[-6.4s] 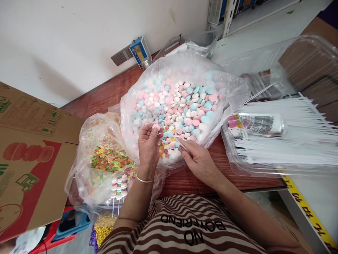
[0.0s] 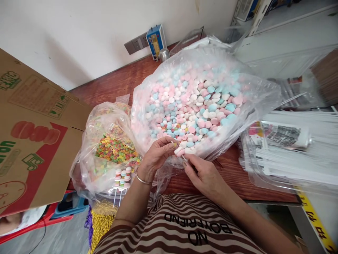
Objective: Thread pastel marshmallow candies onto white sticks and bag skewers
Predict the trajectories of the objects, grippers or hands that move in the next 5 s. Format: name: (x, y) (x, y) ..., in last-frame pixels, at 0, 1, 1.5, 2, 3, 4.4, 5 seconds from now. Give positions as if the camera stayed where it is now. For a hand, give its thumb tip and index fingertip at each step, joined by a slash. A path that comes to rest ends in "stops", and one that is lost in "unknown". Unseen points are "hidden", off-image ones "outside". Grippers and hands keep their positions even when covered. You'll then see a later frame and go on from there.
white stick for candy skewer: (183, 158) (215, 150) (214, 151) (211, 151) (203, 153) (198, 151) (215, 150)
pink marshmallow candy: (180, 152) (213, 145) (212, 145) (208, 146) (201, 149) (194, 146) (213, 144)
pale pink marshmallow candy: hidden hidden hidden (193, 130) (192, 133) (191, 140) (209, 138)
left hand: (176, 146)/(175, 145) (185, 137)/(187, 136) (193, 133)/(193, 135) (190, 134)/(192, 130) (195, 138)/(194, 132) (193, 145)/(193, 138) (176, 135)/(181, 134)
right hand: (186, 163)/(181, 165) (212, 153)/(209, 157) (212, 153)/(209, 158) (210, 154)/(208, 161) (205, 157)/(205, 165) (199, 155)/(196, 161) (214, 154)/(210, 157)

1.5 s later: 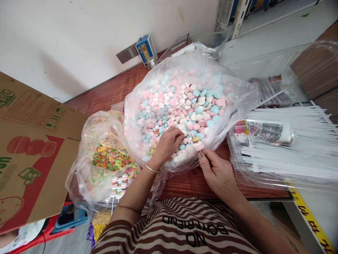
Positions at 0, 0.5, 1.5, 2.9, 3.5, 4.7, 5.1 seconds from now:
white stick for candy skewer: (201, 152) (199, 153) (193, 155) (187, 153) (203, 152) (182, 164) (182, 164)
pink marshmallow candy: (199, 147) (197, 148) (191, 151) (184, 149) (201, 146) (179, 159) (178, 159)
pale pink marshmallow candy: hidden (183, 133) (181, 136) (180, 143) (197, 140) (175, 153) (173, 153)
left hand: (183, 136)/(183, 137) (181, 137)/(182, 134) (184, 141)/(183, 135) (183, 148)/(183, 141) (168, 138)/(172, 137) (163, 148)/(161, 148) (168, 149)/(165, 146)
right hand: (199, 155)/(198, 160) (198, 156)/(198, 163) (194, 159)/(195, 167) (189, 158)/(187, 163) (202, 155)/(200, 159) (184, 167)/(186, 176) (183, 168)/(187, 177)

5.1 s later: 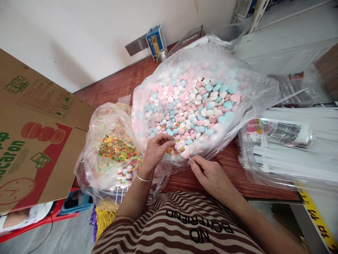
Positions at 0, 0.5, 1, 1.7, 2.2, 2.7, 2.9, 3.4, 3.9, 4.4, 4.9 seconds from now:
white stick for candy skewer: (190, 159) (191, 157) (194, 156) (191, 158) (202, 151) (198, 154) (198, 155) (193, 153) (190, 153) (210, 147) (234, 146)
pink marshmallow candy: (186, 154) (188, 152) (191, 151) (187, 153) (199, 146) (194, 149) (195, 150) (190, 148) (190, 150) (208, 143) (234, 143)
pale pink marshmallow candy: (181, 147) (182, 145) (186, 144) (181, 145) (194, 138) (188, 141) (189, 142) (186, 139) (186, 142) (205, 133) (232, 129)
left hand: (176, 142)/(173, 140) (169, 137)/(172, 135) (171, 145)/(173, 145) (176, 140)/(174, 139) (178, 135)/(181, 135) (185, 135)/(180, 135) (185, 136)/(180, 136) (185, 127)/(186, 132) (177, 129)/(187, 138) (183, 115)/(186, 113) (192, 126)/(201, 123)
right hand: (191, 162)/(194, 172) (192, 161)/(192, 168) (195, 159)/(193, 165) (192, 161)/(192, 170) (202, 155)/(201, 160) (199, 157)/(198, 164) (199, 157)/(198, 165) (194, 156)/(192, 163) (192, 158)/(189, 162) (209, 151)/(207, 158) (232, 153)/(223, 154)

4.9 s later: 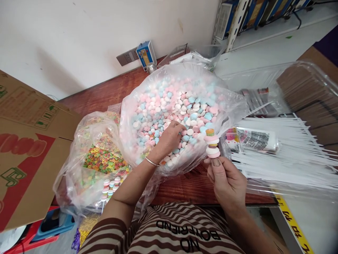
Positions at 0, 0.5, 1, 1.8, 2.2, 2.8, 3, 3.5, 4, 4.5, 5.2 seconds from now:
white stick for candy skewer: (213, 155) (208, 156) (208, 156) (213, 157) (207, 157) (193, 161) (193, 161) (193, 162) (189, 160) (179, 162) (171, 176)
pink marshmallow candy: (213, 152) (207, 153) (207, 153) (213, 154) (206, 154) (192, 159) (192, 159) (191, 160) (188, 158) (178, 162) (169, 178)
pale pink marshmallow candy: (211, 140) (205, 140) (205, 141) (211, 142) (203, 142) (186, 149) (186, 149) (185, 149) (184, 149) (175, 153) (164, 170)
pink and white marshmallow candy: hidden hidden hidden hidden (186, 132) (176, 139) (175, 138) (178, 140) (180, 142) (171, 144) (158, 159)
left hand: (178, 136)/(186, 132) (172, 136)/(174, 133) (176, 140)/(181, 138) (189, 134)/(190, 130) (188, 136)/(185, 133) (177, 147)/(175, 139) (176, 146)/(172, 140) (178, 147)/(176, 142) (180, 150)/(179, 144) (158, 147)/(167, 154) (126, 184)/(144, 184)
right hand: (211, 162)/(204, 164) (209, 162)/(202, 163) (209, 163)/(201, 164) (211, 164)/(205, 164) (207, 163)/(201, 166) (191, 168)/(190, 175) (191, 170)/(190, 177) (189, 170)/(190, 178) (187, 168)/(186, 176) (173, 176)/(172, 174) (160, 206)/(159, 203)

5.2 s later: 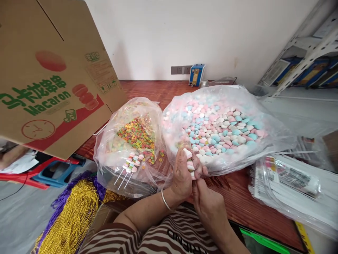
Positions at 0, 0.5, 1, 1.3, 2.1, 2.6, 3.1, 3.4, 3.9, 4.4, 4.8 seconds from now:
white stick for candy skewer: (192, 174) (183, 167) hidden hidden (116, 170) stops
white stick: hidden hidden hidden hidden (225, 167) (209, 161) (229, 157) stops
pink marshmallow candy: (192, 174) (182, 168) hidden hidden (120, 165) stops
pale pink marshmallow candy: (190, 165) (180, 158) hidden hidden (123, 160) stops
pink and white marshmallow candy: (187, 153) (175, 149) hidden hidden (126, 155) stops
left hand: (182, 149)/(193, 158) (167, 148)/(172, 147) unknown
right hand: (196, 184)/(191, 184) (178, 179)/(176, 176) (313, 185)/(313, 188) (301, 193)/(294, 196) (240, 172)/(231, 160) (221, 171)/(213, 164) (231, 164)/(226, 157) stops

